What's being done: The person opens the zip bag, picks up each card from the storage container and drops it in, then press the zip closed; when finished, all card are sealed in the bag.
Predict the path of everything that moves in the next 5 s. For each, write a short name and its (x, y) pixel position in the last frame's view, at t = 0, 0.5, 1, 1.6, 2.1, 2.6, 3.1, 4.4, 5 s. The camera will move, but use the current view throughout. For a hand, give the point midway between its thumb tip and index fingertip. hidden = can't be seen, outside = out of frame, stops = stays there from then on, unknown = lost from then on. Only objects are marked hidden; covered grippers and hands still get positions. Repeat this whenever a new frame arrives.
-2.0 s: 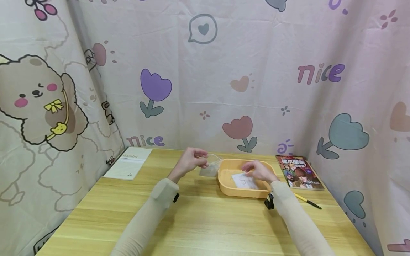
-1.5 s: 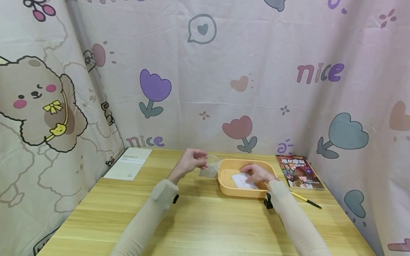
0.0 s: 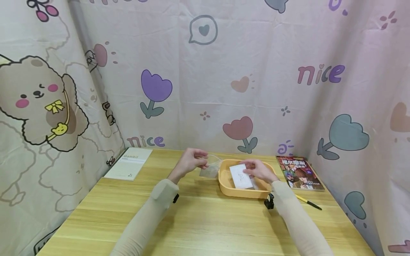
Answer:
white card with drawing: (241, 176) (239, 168) (235, 159) (232, 151) (225, 146) (220, 151) (217, 156) hidden hidden
right hand: (239, 169) (239, 161) (238, 153) (237, 147) (231, 144) (226, 149) (222, 151) (216, 159) (226, 161)

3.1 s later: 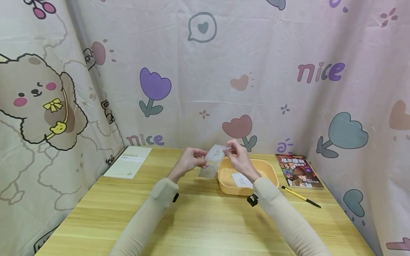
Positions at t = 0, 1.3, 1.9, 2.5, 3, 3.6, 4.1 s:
right hand: (221, 150) (215, 157) (226, 159) (234, 169) (241, 176) stops

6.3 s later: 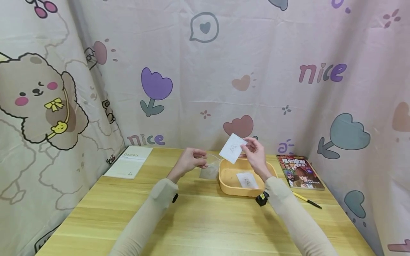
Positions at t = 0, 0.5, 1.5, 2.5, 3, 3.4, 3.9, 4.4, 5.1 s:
white card with drawing: (233, 149) (224, 145) (217, 157) hidden hidden hidden hidden hidden hidden
right hand: (239, 143) (232, 144) (222, 152) (219, 158) (221, 158) (227, 161) (235, 170) (245, 175) (245, 180)

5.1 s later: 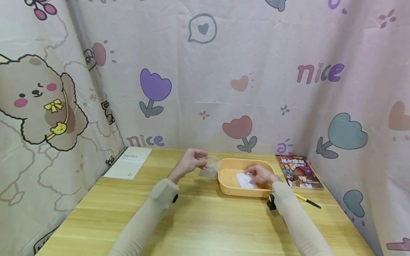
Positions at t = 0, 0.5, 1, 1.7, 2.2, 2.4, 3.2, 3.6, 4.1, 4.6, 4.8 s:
white card with drawing: (245, 180) (245, 179) (244, 175) (237, 164) (234, 161) (233, 158) (225, 147) (220, 150) (216, 157) stops
right hand: (244, 180) (244, 175) (243, 166) (239, 159) (237, 154) (237, 151) (232, 145) (226, 148) (222, 153) (220, 155) (219, 156)

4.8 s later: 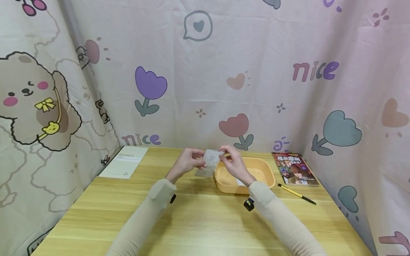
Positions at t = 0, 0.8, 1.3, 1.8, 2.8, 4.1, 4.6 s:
white card with drawing: (240, 182) (240, 182) (240, 182) (240, 182) (240, 182) (243, 175) (236, 167)
right hand: (216, 155) (214, 156) (217, 157) (226, 161) (242, 175) (240, 168) (235, 160)

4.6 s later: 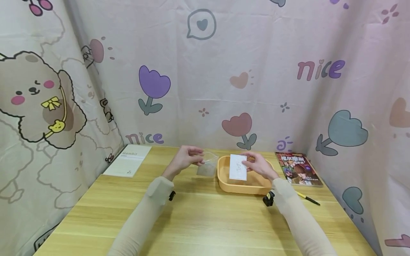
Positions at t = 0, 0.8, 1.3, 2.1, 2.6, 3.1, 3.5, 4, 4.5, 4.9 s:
white card with drawing: (238, 167) (234, 153) (229, 148) (217, 149) (212, 155) (211, 159) hidden hidden hidden hidden
right hand: (238, 160) (237, 146) (234, 143) (222, 145) (216, 149) (214, 154) (213, 157) (213, 160) (213, 156) (214, 157)

